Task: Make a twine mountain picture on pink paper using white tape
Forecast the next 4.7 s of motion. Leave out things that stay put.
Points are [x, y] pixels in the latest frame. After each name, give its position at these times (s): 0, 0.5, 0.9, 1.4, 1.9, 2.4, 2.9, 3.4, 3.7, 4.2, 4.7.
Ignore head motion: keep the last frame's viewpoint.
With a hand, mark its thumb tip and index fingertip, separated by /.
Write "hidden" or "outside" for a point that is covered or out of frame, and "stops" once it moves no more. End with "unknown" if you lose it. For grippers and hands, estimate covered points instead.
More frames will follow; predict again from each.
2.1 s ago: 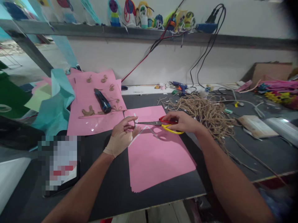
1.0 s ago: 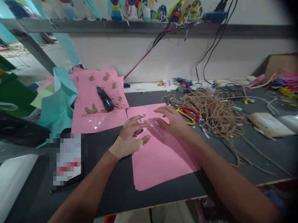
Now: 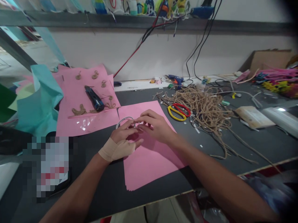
short white tape strip: [141, 123] [146, 118] [159, 117] [159, 124] [158, 127] [158, 128] [158, 128] [157, 130] stops
left hand: [141, 139]/[143, 134] [139, 135]/[141, 131] [136, 129]/[137, 127] stops
right hand: [141, 125]/[134, 123] [146, 119]/[145, 118] [158, 119]/[161, 115] [157, 131]/[159, 123] [156, 134]/[159, 125] [156, 135]/[158, 126] [156, 136]/[159, 126] [156, 135]/[158, 127] [156, 135]/[157, 128] [155, 133]/[158, 128] [156, 129]/[158, 124]

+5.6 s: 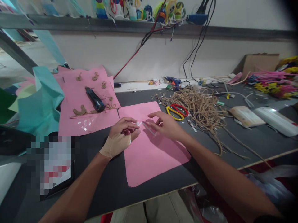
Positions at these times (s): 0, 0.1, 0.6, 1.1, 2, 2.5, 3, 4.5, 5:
red and yellow handled scissors: [175, 110] [175, 110] [175, 110] [175, 110] [173, 109] [172, 111] [175, 104] [159, 122] [159, 121]
white tape roll: [126, 131] [127, 131] [128, 131] [131, 127] [128, 125] [129, 124] [127, 123] [127, 125] [126, 125]
left hand: [139, 130]/[139, 130] [139, 131]/[140, 130] [140, 132]/[140, 130] [142, 135]/[143, 125] [141, 136]/[143, 128] [142, 136]/[143, 125] [140, 132]/[140, 121] [137, 130]/[133, 111] [137, 130]/[137, 116]
right hand: [148, 124]/[148, 118] [143, 126]/[142, 121] [143, 131]/[145, 130] [147, 127]/[149, 126] [173, 111]/[174, 107] [176, 116]/[177, 111] [169, 105]/[174, 108] [160, 127]/[156, 120] [160, 126]/[156, 120]

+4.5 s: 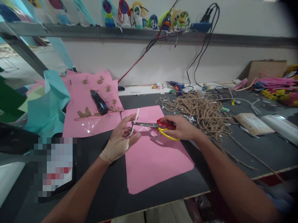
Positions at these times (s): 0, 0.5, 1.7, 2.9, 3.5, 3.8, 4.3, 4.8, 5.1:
red and yellow handled scissors: [162, 126] [163, 126] [184, 116] stops
white tape roll: [130, 128] [129, 129] [128, 130] [133, 134] [131, 133] [128, 129] stops
short white tape strip: hidden [139, 113] [146, 119] [150, 127] [170, 131] [171, 133] [172, 135] stops
left hand: [140, 134]/[136, 115] [140, 134]/[141, 120] [144, 142]/[147, 126] [143, 140]/[146, 130] [140, 135]/[141, 130] [138, 130]/[137, 125] stops
right hand: [163, 132]/[159, 124] [163, 131]/[159, 124] [155, 124]/[152, 121] [155, 124]/[155, 124] [169, 131]/[172, 133] [170, 133]/[172, 135] [168, 132]/[172, 135] [168, 132]/[172, 135] [165, 132]/[169, 135]

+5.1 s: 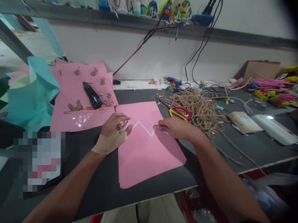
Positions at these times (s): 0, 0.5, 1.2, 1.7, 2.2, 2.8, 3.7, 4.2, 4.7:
white tape roll: [122, 125] [122, 124] [122, 124] [122, 124] [122, 124] [120, 125] [119, 126] [113, 119] [128, 114]
left hand: [131, 124]/[130, 119] [131, 124]/[131, 119] [132, 125]/[132, 120] [132, 125]/[132, 120] [132, 125]/[132, 120] [134, 131]/[133, 130] [134, 130]/[133, 129] [124, 116]/[122, 117] [132, 97]/[129, 98]
right hand: [159, 128]/[163, 131] [159, 127]/[161, 130] [160, 128]/[165, 131] [159, 127]/[167, 131] [159, 129]/[171, 131] [160, 129]/[169, 131] [169, 137]/[172, 132] [162, 152]/[149, 120] [157, 149]/[147, 117]

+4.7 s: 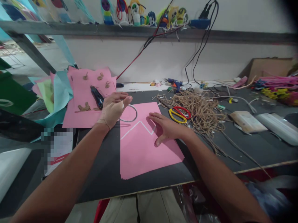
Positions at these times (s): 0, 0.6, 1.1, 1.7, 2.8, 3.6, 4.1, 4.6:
white tape roll: [128, 113] [124, 101] [124, 104] [129, 111] [129, 111] [128, 106] [130, 114] [135, 111]
stack of pink paper: [148, 141] [148, 141] [148, 141] [148, 141] [141, 134] [143, 130] stops
left hand: [131, 98]/[129, 99] [119, 75]/[122, 84] [137, 101]/[136, 103] [141, 110]/[142, 110] [140, 108]/[140, 110] [124, 89]/[128, 100] [136, 102]/[135, 116] [140, 106]/[139, 118]
right hand: [156, 146]/[147, 117] [151, 136]/[150, 115] [155, 118]/[152, 115] [158, 117]/[153, 116] [121, 171]/[114, 164] [128, 156]/[122, 151] [135, 108]/[134, 106] [141, 114]/[145, 106]

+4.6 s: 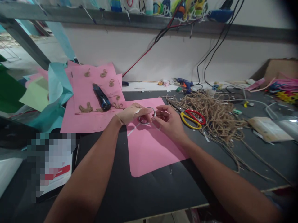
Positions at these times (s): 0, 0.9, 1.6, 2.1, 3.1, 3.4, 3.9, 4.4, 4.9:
white tape roll: [147, 115] [146, 114] [148, 113] [147, 111] [154, 108] [160, 109] [129, 126] [132, 142] [125, 144]
left hand: [154, 110]/[152, 123] [147, 99]/[151, 103] [145, 96]/[154, 101] [145, 95]/[152, 100] [152, 99]/[157, 109] [168, 127]/[165, 125] [145, 134]/[142, 129] [141, 150]/[140, 142] [138, 147]/[140, 140]
right hand: [153, 118]/[157, 109] [148, 123]/[156, 103] [152, 119]/[154, 108] [150, 123]/[151, 105] [159, 113]/[160, 113] [165, 108]/[166, 108] [170, 106]/[173, 106] [177, 131]/[176, 129] [178, 130]/[178, 132]

